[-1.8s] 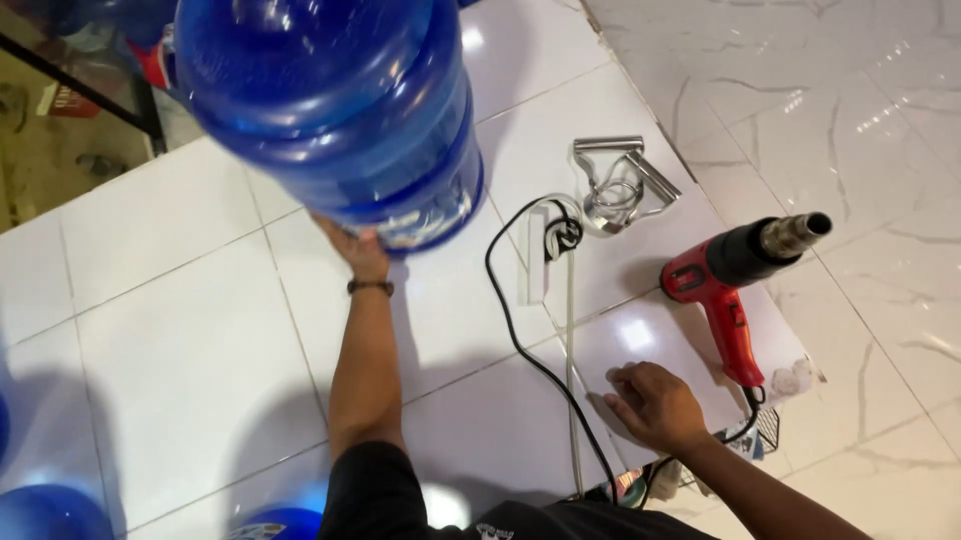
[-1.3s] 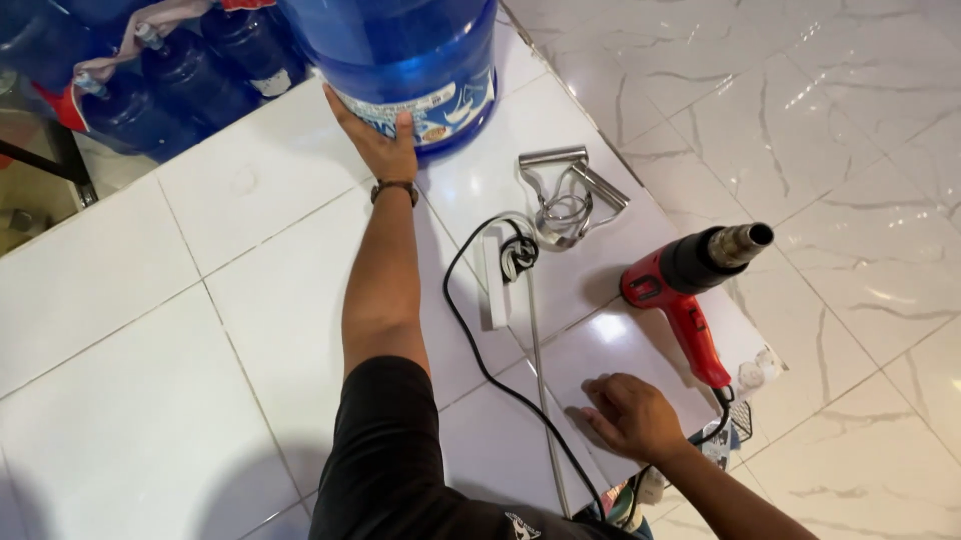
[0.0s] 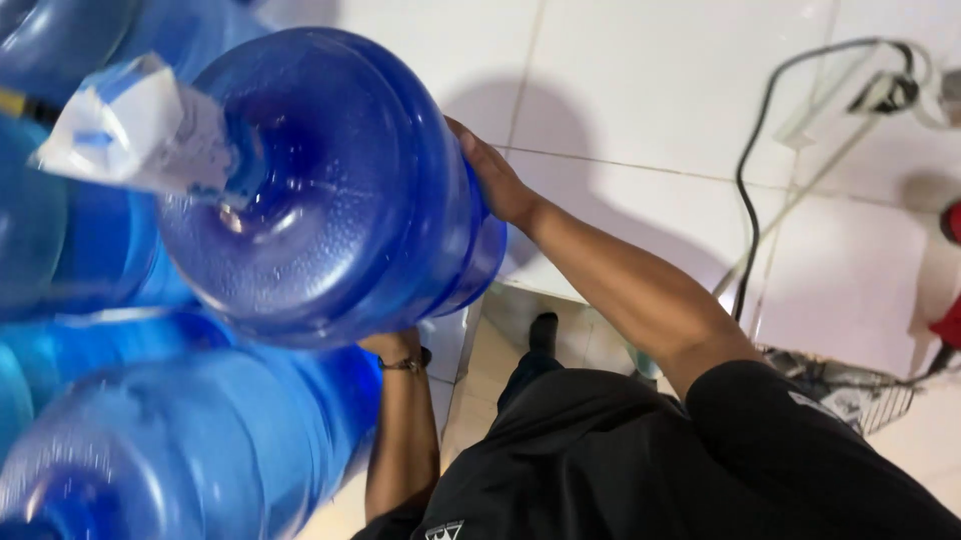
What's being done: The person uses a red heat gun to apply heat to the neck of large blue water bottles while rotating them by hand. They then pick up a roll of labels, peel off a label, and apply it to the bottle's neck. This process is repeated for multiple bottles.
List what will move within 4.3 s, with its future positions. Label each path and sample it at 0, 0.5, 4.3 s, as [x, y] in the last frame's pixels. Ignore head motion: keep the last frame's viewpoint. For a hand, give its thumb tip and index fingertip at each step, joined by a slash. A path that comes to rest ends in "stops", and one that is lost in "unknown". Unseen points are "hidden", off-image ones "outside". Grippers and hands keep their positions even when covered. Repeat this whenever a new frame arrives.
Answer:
large blue water bottle: [330, 195] [513, 39] [615, 16]
left hand: [348, 304]/[354, 267] [451, 154]/[461, 127] outside
right hand: [468, 144]/[468, 102] [703, 67]/[715, 28] unknown

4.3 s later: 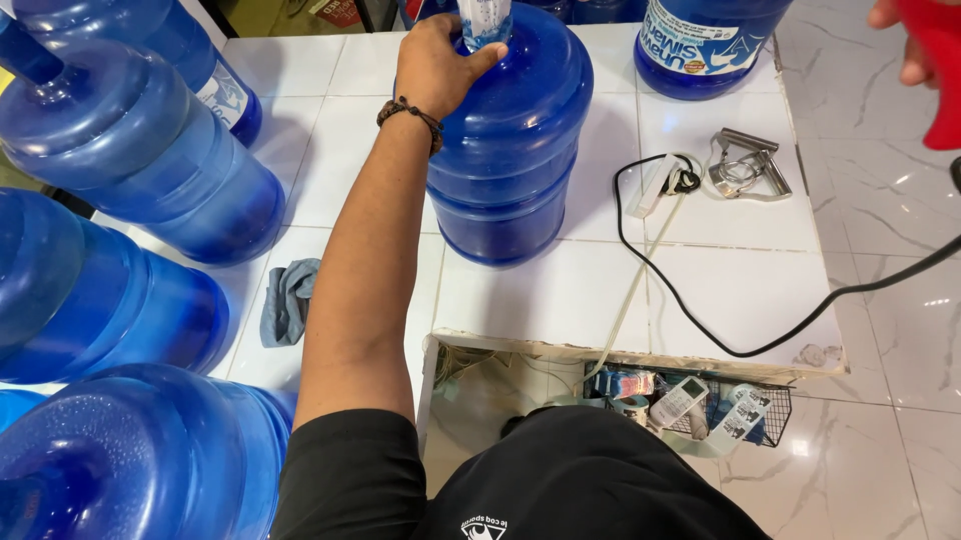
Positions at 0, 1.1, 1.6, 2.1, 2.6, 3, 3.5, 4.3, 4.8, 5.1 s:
large blue water bottle: [508, 135] [513, 143] [499, 144] [496, 150] [531, 125] [535, 121] [523, 135] [522, 148] [513, 154] [512, 148]
red heat gun: hidden [830, 88] [894, 100] [862, 28] [883, 26] [908, 26] [894, 62] [850, 60] [863, 30] [870, 13]
left hand: [506, 45]/[466, 24] [469, 76]/[484, 47] [497, 98]/[451, 33] [521, 196]/[442, 62] [609, 115]/[497, 44] [537, 191]/[522, 65] [565, 167]/[497, 85] [532, 202]/[470, 98] [558, 197]/[472, 124] [536, 210]/[462, 123]

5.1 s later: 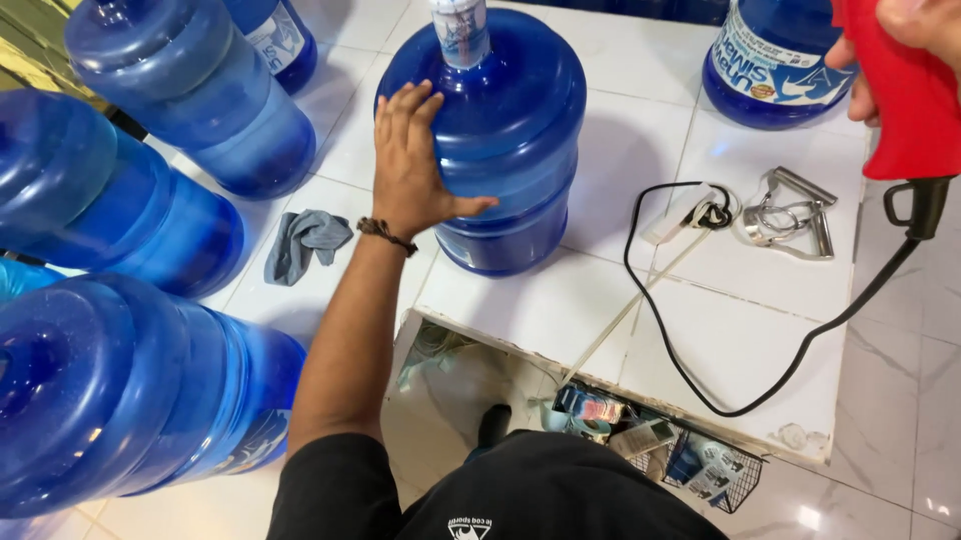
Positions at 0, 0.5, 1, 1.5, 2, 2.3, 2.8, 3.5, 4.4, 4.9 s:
large blue water bottle: [488, 135] [499, 125] [505, 120] [511, 117] [520, 114] [525, 120] [520, 118] [523, 127] [536, 129] [530, 135]
red heat gun: [908, 60] [846, 59] [806, 107] [804, 92] [852, 81] [880, 88] [959, 101] [860, 99] [896, 157] [770, 176]
left hand: [501, 203]/[441, 100] [537, 166]/[461, 78] [549, 162]/[495, 100] [523, 166]/[462, 62] [568, 161]/[495, 79] [496, 163]/[444, 36] [494, 158]/[453, 40] [519, 164]/[459, 56] [498, 86]/[473, 58] [464, 39]/[474, 26]
right hand: [890, 6]/[836, 64] [821, 99]/[821, 77] [777, 87]/[781, 81] [784, 176]/[783, 175] [816, 163]/[868, 167] [840, 139]/[859, 126] [912, 69]/[933, 42] [832, 161]/[841, 156] [828, 201]/[866, 182] [744, 248]/[806, 256]

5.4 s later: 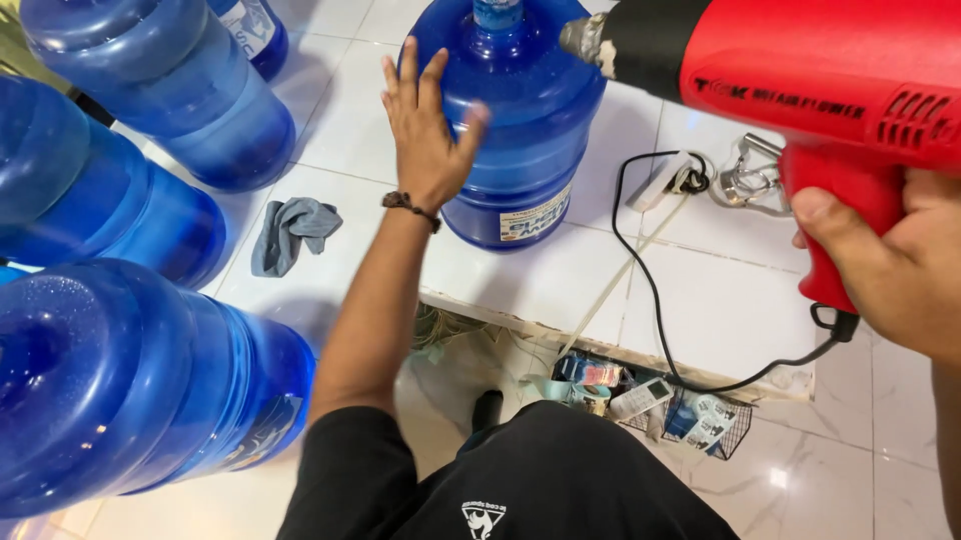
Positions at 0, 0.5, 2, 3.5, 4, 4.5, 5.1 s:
large blue water bottle: [508, 112] [530, 93] [511, 136] hidden [497, 126] [530, 94] [540, 93]
red heat gun: [818, 98] [857, 48] [838, 118] [792, 121] [834, 107] [902, 53] [919, 47]
left hand: [474, 111]/[447, 52] [594, 130]/[501, 54] [487, 123]/[448, 65] unknown
right hand: [808, 191]/[823, 181] [846, 141]/[856, 132] [819, 193]/[810, 186] [763, 208]/[786, 204] [821, 216]/[817, 204] [889, 151]/[872, 142] [888, 125]/[870, 114]

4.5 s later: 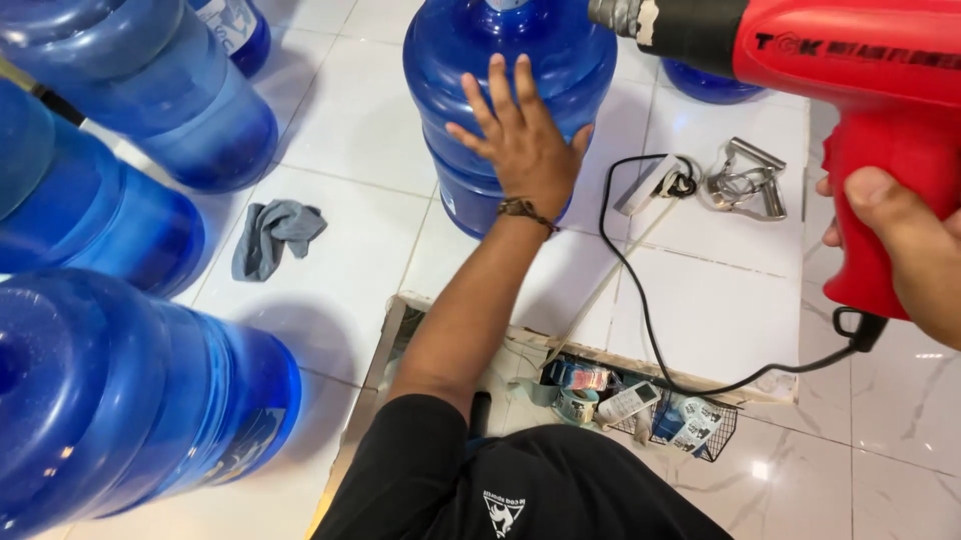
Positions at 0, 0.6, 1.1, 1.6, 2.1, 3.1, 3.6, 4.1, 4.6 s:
large blue water bottle: [508, 102] [517, 103] [524, 98] [529, 91] [521, 100] [509, 100] [504, 105] [484, 124] [485, 118]
red heat gun: [871, 72] [890, 71] [837, 86] [807, 143] [740, 180] [767, 151] [731, 155] [736, 173] [778, 224]
left hand: [587, 134]/[514, 64] [553, 168]/[506, 55] [565, 146]/[505, 47] outside outside/[461, 16] [581, 113]/[481, 51] outside [413, 49]/[411, 30] [549, 132]/[443, 63]
right hand: [858, 170]/[842, 159] [856, 145]/[840, 132] [804, 157]/[808, 153] [749, 233]/[762, 227] [665, 254]/[686, 220] [723, 230]/[742, 191] [673, 233]/[704, 201] [682, 256]/[690, 253] [749, 302]/[746, 286]

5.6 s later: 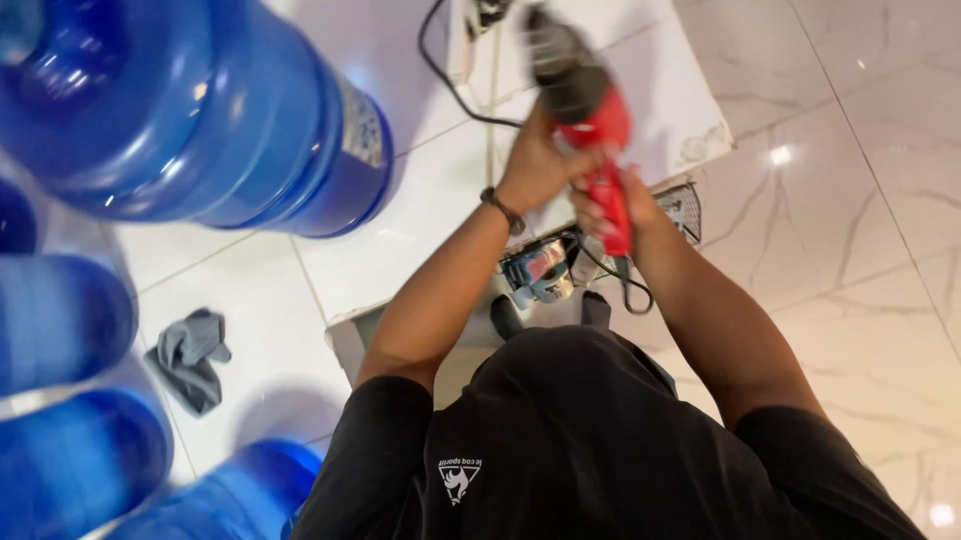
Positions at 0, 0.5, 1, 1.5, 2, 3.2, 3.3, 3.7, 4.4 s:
large blue water bottle: [188, 112] [188, 112] [188, 112] [188, 112] [188, 112] [204, 114] [207, 108] [204, 111] [205, 118]
red heat gun: [586, 112] [539, 31] outside stops
strip of printed labels: [676, 210] [676, 210] [676, 228] [673, 241] [689, 233] [541, 323] stops
small round label sticker: hidden hidden hidden hidden [681, 248] outside outside outside outside
right hand: [640, 165]/[585, 186] [718, 215]/[717, 217] [681, 241]/[693, 238] [680, 230]/[682, 241] [692, 251]/[688, 241] outside outside outside outside

